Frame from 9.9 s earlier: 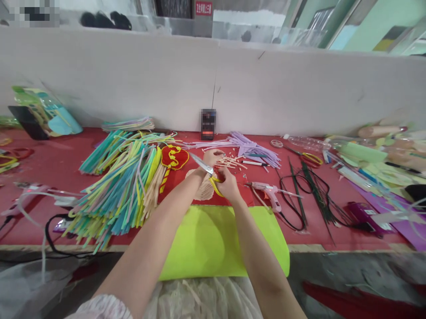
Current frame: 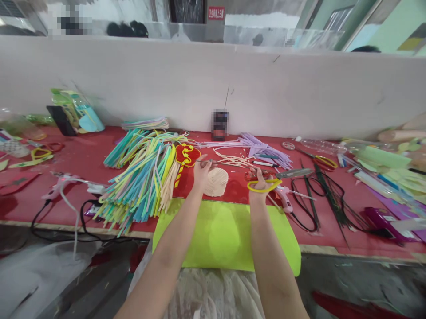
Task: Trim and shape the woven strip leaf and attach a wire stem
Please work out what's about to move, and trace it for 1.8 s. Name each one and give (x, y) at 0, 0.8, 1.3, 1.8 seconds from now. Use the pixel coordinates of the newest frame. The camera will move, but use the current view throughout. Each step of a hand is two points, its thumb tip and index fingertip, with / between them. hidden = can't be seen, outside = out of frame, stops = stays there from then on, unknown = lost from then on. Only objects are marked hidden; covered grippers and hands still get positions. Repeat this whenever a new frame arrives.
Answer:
yellow-handled scissors: (277, 179) (278, 177) (252, 177) (229, 177)
thin dark green wire stem: (218, 162) (199, 158) (189, 154) (197, 155)
left hand: (212, 161)/(207, 155) (194, 156)/(192, 155) (184, 155)/(182, 157) (194, 153)/(191, 154)

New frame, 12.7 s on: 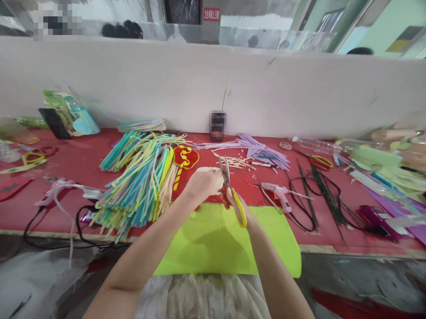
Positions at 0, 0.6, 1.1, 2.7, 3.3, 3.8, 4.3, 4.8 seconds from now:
yellow-handled scissors: (232, 190) (228, 195) (228, 195) hidden hidden (225, 192) (230, 187) (252, 174)
thin dark green wire stem: (222, 176) (221, 177) (221, 177) (221, 182) (217, 180) (217, 175) (212, 173) (207, 171)
left hand: (218, 181)/(220, 178) (215, 183)/(218, 181) (218, 182)/(218, 178) (214, 184)/(218, 184) (211, 182)/(217, 182) (213, 179)/(216, 177) (191, 151)/(195, 152) (205, 176)/(210, 178)
right hand: (227, 189)/(219, 195) (221, 194)/(224, 206) (221, 194)/(224, 206) unknown

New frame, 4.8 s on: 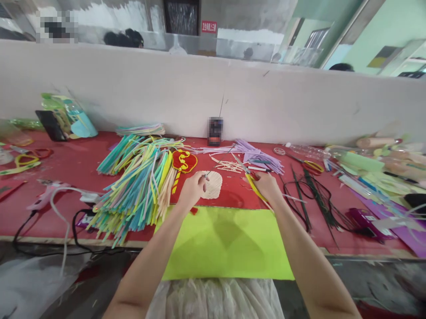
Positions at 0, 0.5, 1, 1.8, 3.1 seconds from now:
yellow-handled scissors: (250, 178) (242, 173) (245, 176) stops
thin dark green wire stem: (206, 175) (205, 178) (219, 185) (228, 195) (222, 192)
left hand: (205, 179)/(209, 182) (201, 185)/(206, 186) (212, 190)/(215, 190) (221, 201)/(226, 204) (230, 202)/(229, 212)
right hand: (247, 177)/(253, 183) (243, 174)/(247, 173) (232, 172)/(224, 177) (237, 182)/(233, 198) (228, 191)/(230, 199)

